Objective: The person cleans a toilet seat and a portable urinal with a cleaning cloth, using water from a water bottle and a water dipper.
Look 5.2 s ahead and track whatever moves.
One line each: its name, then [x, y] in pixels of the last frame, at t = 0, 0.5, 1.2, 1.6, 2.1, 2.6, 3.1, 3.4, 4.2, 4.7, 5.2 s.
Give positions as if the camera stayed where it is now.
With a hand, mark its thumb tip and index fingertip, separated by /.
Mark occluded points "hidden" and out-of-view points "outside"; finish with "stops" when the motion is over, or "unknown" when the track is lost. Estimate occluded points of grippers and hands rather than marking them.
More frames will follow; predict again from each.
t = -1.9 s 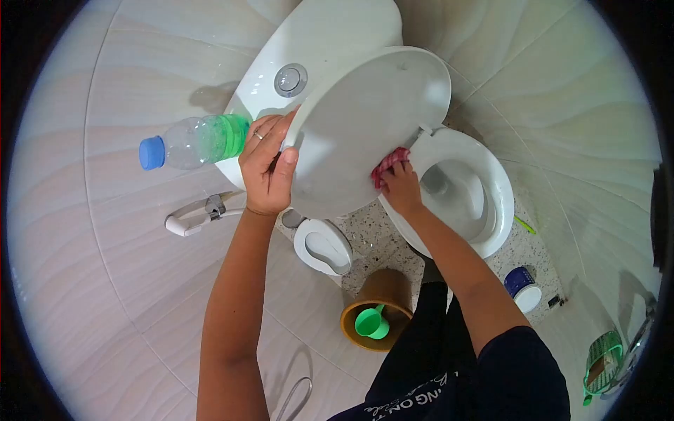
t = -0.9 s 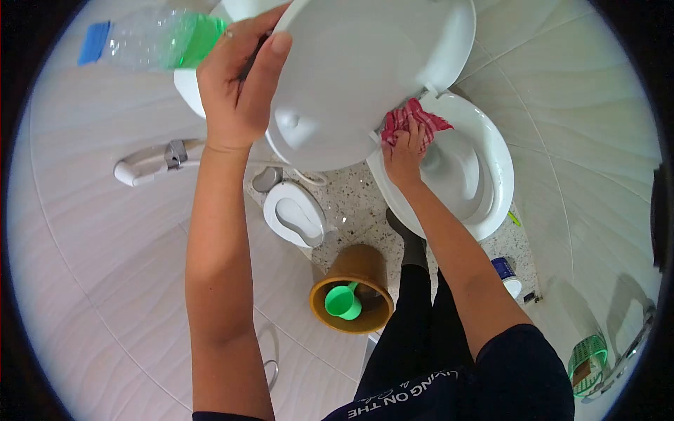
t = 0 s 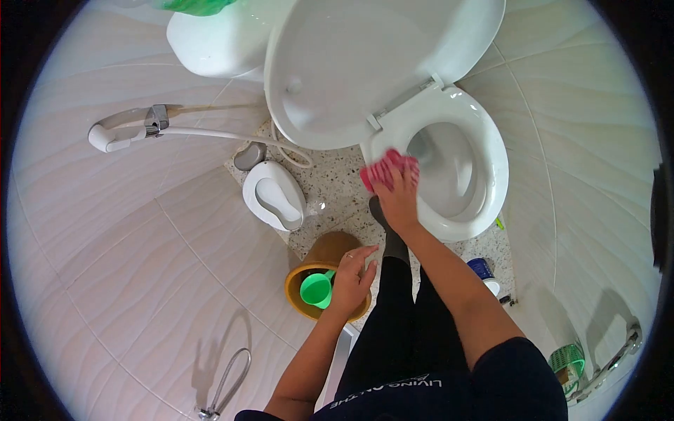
red checked cleaning cloth: [390, 171] [399, 195] [445, 225] [498, 186] [468, 110] [489, 146] [493, 208] [486, 127] [482, 226] [486, 262] [511, 235]
white toilet seat: [442, 165] [442, 165] [442, 165] [442, 165] [442, 165] [442, 165] [442, 165] [442, 165] [443, 166] [453, 177] [444, 85]
left hand: [375, 263]/[375, 248] [369, 257]/[370, 242] [397, 257]/[397, 242] [429, 267]/[429, 253] [430, 267]/[428, 254] [438, 265]/[434, 251] [440, 270]/[438, 257] [442, 269]/[439, 257] [447, 251]/[447, 225] [458, 264]/[466, 243] [408, 180]/[412, 138]
right hand: [381, 193]/[375, 181] [383, 225]/[385, 199] [440, 244]/[438, 222] [490, 196]/[503, 176] [454, 121]/[442, 102] [486, 164]/[479, 145] [482, 216]/[495, 200] [474, 136]/[476, 112] [474, 231]/[492, 220] [494, 249]/[493, 243] [528, 227]/[533, 188]

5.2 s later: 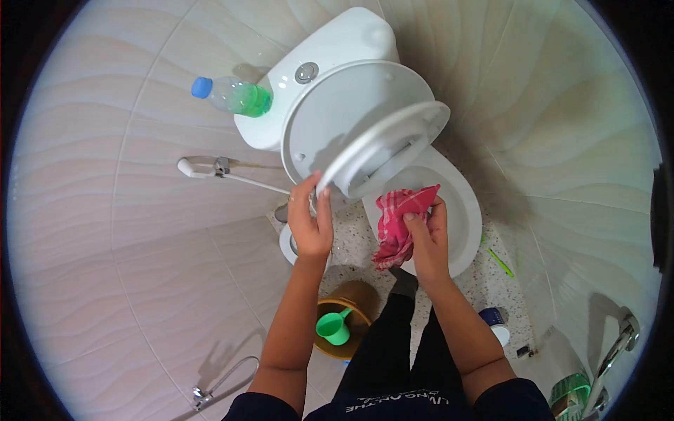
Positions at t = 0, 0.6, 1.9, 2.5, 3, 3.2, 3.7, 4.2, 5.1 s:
red checked cleaning cloth: [400, 222] [377, 112] [375, 208] [363, 189] [384, 171] [375, 191] [411, 159] [427, 112] [423, 125]
white toilet seat: [381, 147] [356, 136] [357, 131] stops
left hand: [330, 194]/[324, 174] [288, 153]/[283, 129] [314, 95]/[313, 82] stops
right hand: [408, 214]/[418, 193] [384, 113]/[395, 95] [374, 208]/[377, 199] [364, 179]/[368, 174] [385, 171]/[392, 161] [384, 182]/[389, 172] [414, 150]/[419, 149] [426, 118]/[430, 110] [427, 123]/[430, 114]

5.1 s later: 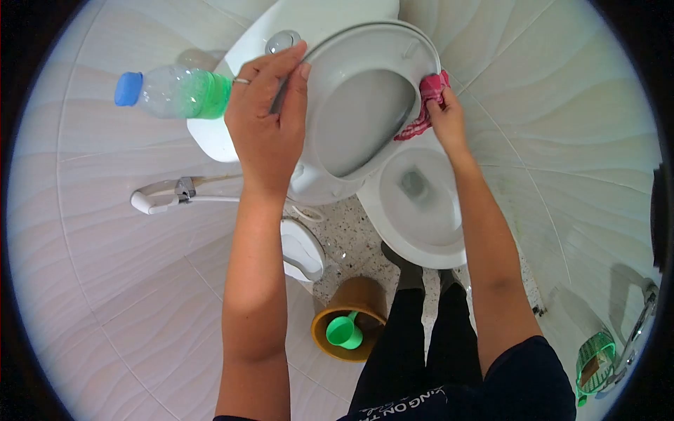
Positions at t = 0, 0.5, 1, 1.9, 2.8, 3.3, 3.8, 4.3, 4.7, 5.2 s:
red checked cleaning cloth: [428, 101] [362, 196] [384, 231] [438, 134] [447, 248] [410, 255] [384, 240] [474, 234] [429, 141] [482, 213]
white toilet seat: [360, 118] [359, 132] stops
left hand: [302, 67]/[306, 47] [327, 235]/[319, 216] [404, 302]/[400, 290] [427, 295]/[423, 286] [436, 289]/[433, 280] [430, 297]/[427, 290] [428, 306]/[424, 299] [430, 297]/[427, 289] [432, 289]/[429, 282] [405, 260]/[401, 244]
right hand: [433, 99]/[434, 89] [367, 211]/[360, 197] [389, 252]/[384, 238] [434, 149]/[436, 130] [456, 255]/[451, 245] [418, 265]/[407, 253] [392, 252]/[381, 243] [478, 250]/[470, 232] [432, 150]/[429, 128] [478, 211]/[491, 194]

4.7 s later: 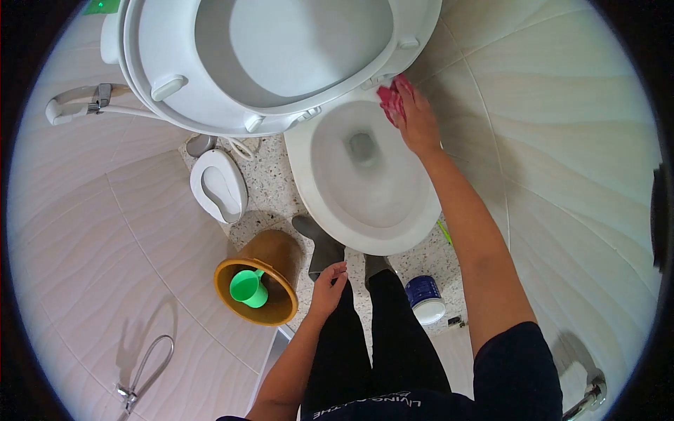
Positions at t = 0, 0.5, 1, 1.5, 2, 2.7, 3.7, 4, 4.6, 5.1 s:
red checked cleaning cloth: [395, 99] [432, 206] [435, 236] [455, 237] [482, 242] [474, 239] [425, 207] [450, 225] [496, 261] [405, 174]
white toilet lid: [290, 42] [290, 42] [290, 42] [290, 42] [290, 42] [290, 42] [305, 23] [394, 124] [378, 176] [368, 164]
white toilet seat: [286, 46] [286, 46] [304, 23] [332, 38] [379, 172] [375, 168] [375, 168] [375, 168] hidden hidden
left hand: [345, 274]/[344, 264] [304, 236]/[301, 214] unknown
right hand: [395, 112]/[401, 85] [428, 202]/[449, 189] [436, 233]/[444, 223] [462, 233]/[462, 225] [488, 241]/[489, 231] [479, 238]/[483, 226] [422, 222]/[420, 199] [323, 219]/[318, 196] [487, 265]/[503, 251] [384, 189]/[395, 159]

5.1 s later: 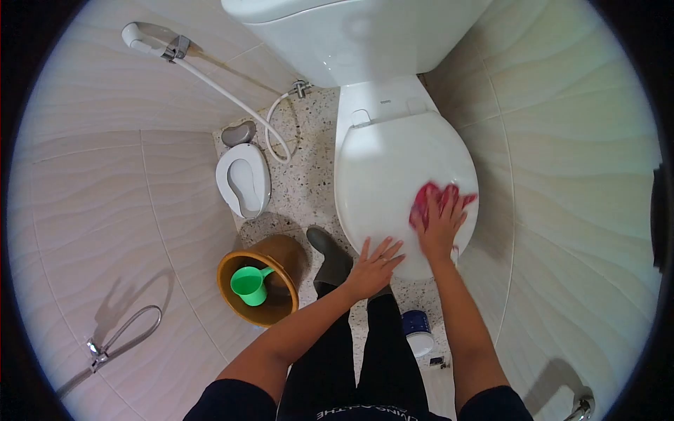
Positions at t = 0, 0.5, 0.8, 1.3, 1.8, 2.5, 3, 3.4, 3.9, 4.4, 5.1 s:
red checked cleaning cloth: [437, 204] [355, 123] [360, 235] [456, 210] [386, 185] [383, 230] [370, 233] [371, 230] [370, 231] [369, 232] [352, 187]
left hand: [390, 277]/[404, 259] [339, 281]/[341, 267] [326, 273]/[327, 259] [332, 278]/[333, 265] [335, 298]/[333, 287] [301, 328]/[298, 319] [286, 331]/[275, 321] [290, 333]/[278, 323] [296, 331]/[286, 320] [289, 325]/[280, 316] [293, 303]/[282, 292]
right hand: [416, 214]/[431, 190] [335, 125]/[339, 110] [352, 255]/[337, 241] [435, 202]/[459, 191] [358, 192]/[367, 167] [359, 226]/[379, 210] [348, 230]/[365, 212] [349, 228]/[367, 210] unknown

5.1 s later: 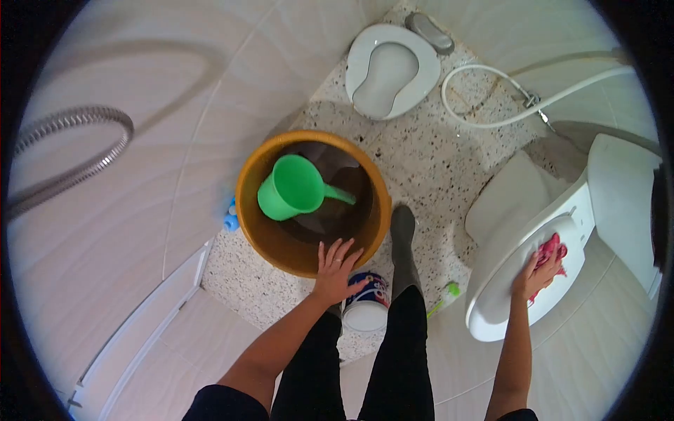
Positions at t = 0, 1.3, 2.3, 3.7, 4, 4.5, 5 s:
red checked cleaning cloth: [549, 258] [421, 114] [450, 158] [378, 189] [382, 197] [390, 212] [464, 118]
white bedpan urinal: [392, 72] [390, 73] [413, 115] [421, 153] stops
orange-brown plastic bucket: [313, 205] [313, 205] [314, 209] [302, 197] [298, 198] [297, 207] [306, 218]
left hand: [363, 276]/[360, 251] [364, 272]/[365, 243] [353, 270]/[364, 243] [247, 213]/[238, 200] [240, 206]/[234, 193] [237, 195]/[226, 185] [359, 157]/[356, 135]
right hand: [536, 252]/[556, 247] [394, 123]/[394, 114] [429, 169]/[429, 160] [363, 173]/[376, 166] [361, 177]/[372, 173] [351, 192]/[375, 201] [461, 104]/[465, 91]

